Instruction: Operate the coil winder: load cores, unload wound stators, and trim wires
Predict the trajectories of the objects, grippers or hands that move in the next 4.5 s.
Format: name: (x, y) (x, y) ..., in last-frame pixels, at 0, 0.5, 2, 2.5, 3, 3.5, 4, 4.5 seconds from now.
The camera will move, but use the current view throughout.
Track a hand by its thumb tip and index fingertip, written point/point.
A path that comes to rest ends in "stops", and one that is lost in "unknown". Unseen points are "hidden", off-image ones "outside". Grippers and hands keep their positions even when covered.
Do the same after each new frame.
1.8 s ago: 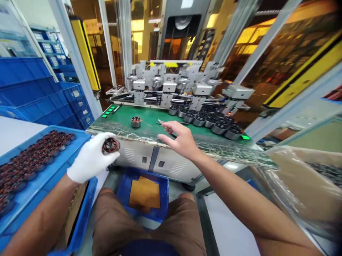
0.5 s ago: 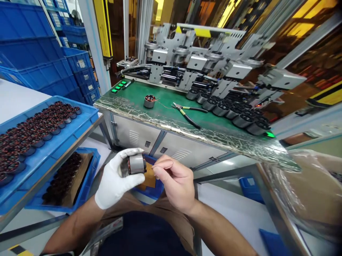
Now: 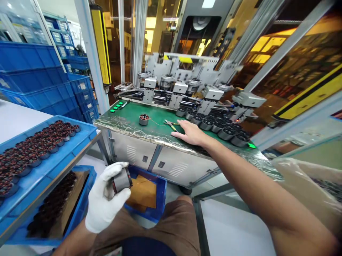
copper-wound stator: (121, 181) (120, 181) (70, 173) (19, 185) hidden hidden hidden hidden
copper-wound stator: (144, 119) (144, 119) (144, 119) (144, 119) (144, 119) (146, 113) (158, 183) (154, 189)
wire cutters with green and black handles: (172, 125) (155, 200) hidden hidden (176, 132) (180, 121) (181, 127) (181, 127)
left hand: (126, 186)/(120, 169) (128, 188)/(122, 172) (82, 174)/(75, 162) (30, 188)/(22, 183) (129, 125)/(125, 112) (152, 121)/(147, 113) (155, 181)/(165, 172) (156, 197)/(162, 178)
right hand: (172, 132)/(178, 122) (161, 210)/(153, 189) unknown

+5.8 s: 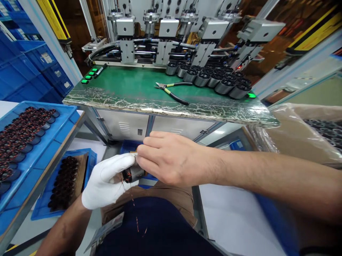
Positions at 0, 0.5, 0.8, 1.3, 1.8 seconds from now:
copper-wound stator: (133, 173) (119, 152) (122, 159) (122, 168) (107, 176)
left hand: (134, 180)/(135, 158) (130, 162)/(114, 140) (132, 168)/(120, 144) (131, 180)/(120, 157) (118, 183)/(103, 164)
right hand: (141, 164)/(145, 164) (134, 189)/(134, 175) (136, 163)/(143, 167) (147, 170)/(146, 149) (158, 105)/(160, 104)

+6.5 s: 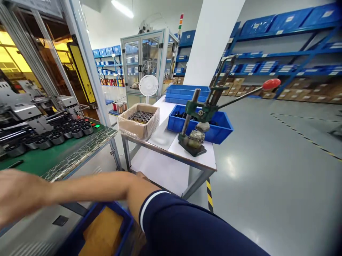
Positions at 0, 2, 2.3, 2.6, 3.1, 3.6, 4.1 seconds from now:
steel stator core: hidden hidden hidden (158, 109) (165, 129) (163, 147) (165, 146)
black plastic end cap: hidden hidden hidden hidden (206, 128) (169, 145) (171, 144)

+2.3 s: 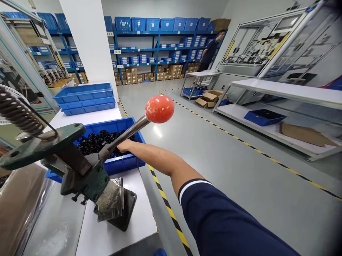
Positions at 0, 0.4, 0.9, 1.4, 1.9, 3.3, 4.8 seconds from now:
steel stator core: hidden outside hidden hidden hidden (52, 244) hidden

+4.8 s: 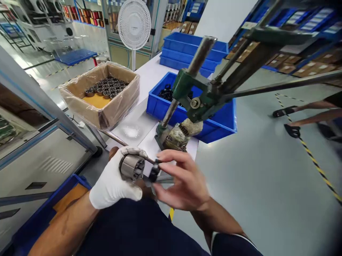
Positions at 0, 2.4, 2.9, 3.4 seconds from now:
steel stator core: (132, 167) hidden (169, 132) hidden
black plastic end cap: (155, 171) hidden (170, 130) hidden
hand press lever with red knob: (289, 85) (285, 80) outside (272, 137)

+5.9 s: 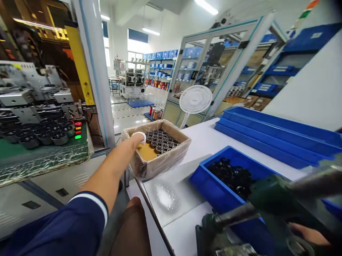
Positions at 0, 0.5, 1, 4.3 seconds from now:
steel stator core: hidden hidden (133, 232) (136, 255)
black plastic end cap: hidden hidden outside (127, 247)

